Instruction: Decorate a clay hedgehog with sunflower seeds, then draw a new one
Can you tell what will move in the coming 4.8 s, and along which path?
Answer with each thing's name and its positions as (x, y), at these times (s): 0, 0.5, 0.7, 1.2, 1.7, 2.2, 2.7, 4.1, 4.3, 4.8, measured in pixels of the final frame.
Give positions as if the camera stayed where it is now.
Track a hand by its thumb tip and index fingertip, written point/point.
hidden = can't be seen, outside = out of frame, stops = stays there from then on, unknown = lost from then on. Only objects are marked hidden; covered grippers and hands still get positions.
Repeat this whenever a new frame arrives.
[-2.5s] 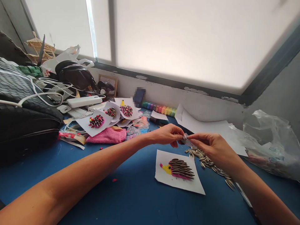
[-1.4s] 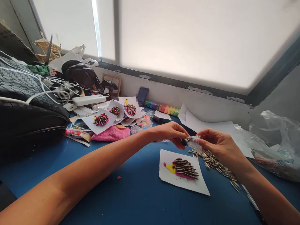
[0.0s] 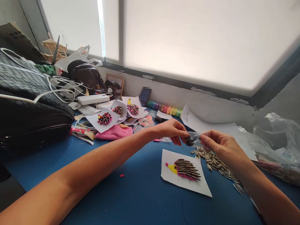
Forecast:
bag of pink clay: hidden (161, 139) (160, 140) (175, 136) (187, 134) (193, 139) (189, 138) hidden (187, 137) (187, 137)
bag of yellow clay: hidden (174, 131) (174, 131) (174, 131) (174, 131) (174, 131) (173, 129) (185, 138) (182, 136) (181, 139)
left hand: (195, 136)/(187, 139) (164, 134)/(170, 131) (161, 138)/(166, 135) (178, 134)/(184, 130) (189, 134)/(184, 138) (172, 130)/(176, 127) (169, 129)/(170, 132) (185, 131)/(184, 134) (182, 134)/(182, 136) (179, 133)/(178, 134)
right hand: (196, 134)/(202, 143) (200, 137)/(203, 134) (202, 140)/(202, 134) (192, 138)/(192, 145) (192, 135)/(193, 142) (200, 138)/(204, 132) (192, 146)/(188, 144) (188, 137)/(191, 131) (187, 133)/(186, 133) unknown

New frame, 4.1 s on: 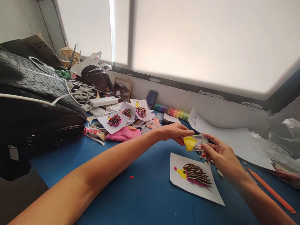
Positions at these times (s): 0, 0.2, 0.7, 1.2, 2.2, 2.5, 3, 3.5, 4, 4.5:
bag of yellow clay: (194, 143) (192, 141) (190, 145) (189, 150) (196, 154) stops
bag of teal clay: (179, 126) (179, 126) (179, 126) (179, 126) (179, 126) (179, 126) (181, 129) (182, 133) (216, 172) (202, 137)
left hand: (194, 135)/(192, 138) (190, 138)/(191, 140) (187, 138)/(186, 138) (177, 139)/(176, 140) (179, 131)/(179, 126) unknown

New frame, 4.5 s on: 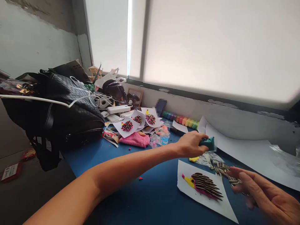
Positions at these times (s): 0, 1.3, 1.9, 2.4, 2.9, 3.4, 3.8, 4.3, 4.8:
bag of teal clay: (208, 144) (193, 146) (193, 146) (193, 146) (193, 146) (193, 146) (197, 142) (195, 133) (209, 147)
full packet of black clay: (174, 130) (183, 134) (179, 136) (187, 141) (201, 150) (188, 133) (175, 135) stops
left hand: (206, 148)/(207, 140) (182, 139)/(181, 134) (177, 141)/(179, 135) (189, 150)/(185, 138) (200, 146)/(197, 150) (186, 135)/(187, 133) (189, 144)/(194, 140) (192, 133)/(197, 131) (213, 149)/(210, 145)
right hand: (239, 170)/(229, 169) (228, 179)/(224, 182) (225, 181)/(219, 180) (228, 182)/(223, 181) (228, 181)/(222, 181) (227, 182)/(222, 183) (225, 181)/(219, 181) (224, 181)/(219, 182) (226, 179)/(222, 180)

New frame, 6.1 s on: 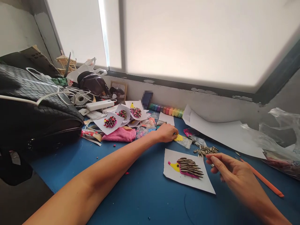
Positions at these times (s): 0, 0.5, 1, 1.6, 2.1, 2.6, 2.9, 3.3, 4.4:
bag of pink clay: (189, 133) (189, 133) (189, 133) (181, 124) (182, 129) (180, 127) stops
bag of yellow clay: (182, 140) (182, 140) (182, 140) (182, 140) (182, 140) (182, 140) (187, 141) (191, 141) (191, 141)
bag of blue clay: hidden hidden hidden hidden hidden hidden (151, 132) (151, 132) (177, 128)
left hand: (176, 136)/(178, 135) (187, 135)/(189, 134) (185, 128)/(182, 125) (182, 121)/(179, 120) (179, 127)/(177, 127) (181, 124)/(180, 120) (184, 139)/(186, 138) (188, 134)/(192, 133) (176, 126)/(176, 126)
right hand: (208, 156)/(208, 162) (209, 157)/(208, 164) (208, 156)/(206, 164) (212, 157)/(208, 165) (211, 158)/(208, 165) (212, 157)/(210, 164) (210, 158)/(210, 164) (211, 158)/(214, 166) (208, 159)/(208, 165)

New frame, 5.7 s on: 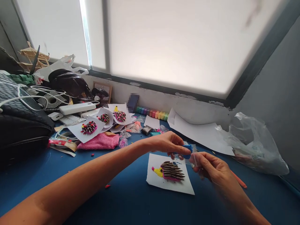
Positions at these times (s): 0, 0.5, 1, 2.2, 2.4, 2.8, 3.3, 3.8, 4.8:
bag of blue clay: (188, 153) (186, 155) (188, 156) (187, 156) (186, 156) (190, 159) (190, 160) (178, 164) (165, 147)
left hand: (194, 155)/(184, 156) (190, 155)/(183, 158) (195, 157)/(180, 157) (195, 150)/(185, 158) (192, 151)/(186, 157) (194, 155)/(183, 158) (196, 160)/(188, 162) (191, 160)/(181, 164) (175, 139)/(168, 144)
right hand: (194, 152)/(190, 161) (190, 157)/(189, 167) (189, 157)/(188, 168) (191, 155)/(193, 160) (190, 157)/(189, 157) (191, 158)/(189, 156) (194, 158)/(191, 159) (184, 158)/(183, 163) (195, 146)/(194, 147)

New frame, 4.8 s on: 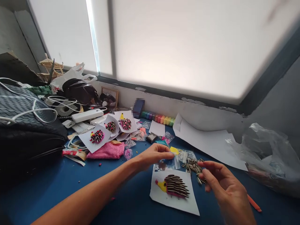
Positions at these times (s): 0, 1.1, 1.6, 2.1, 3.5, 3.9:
bag of blue clay: (168, 162) (166, 154) stops
left hand: (179, 157)/(172, 159) (174, 148)/(170, 150) stops
right hand: (201, 166)/(200, 164) (193, 166)/(192, 182) (185, 171)/(186, 180) (179, 171)/(179, 172) (180, 173)/(179, 179) (179, 172)/(176, 177)

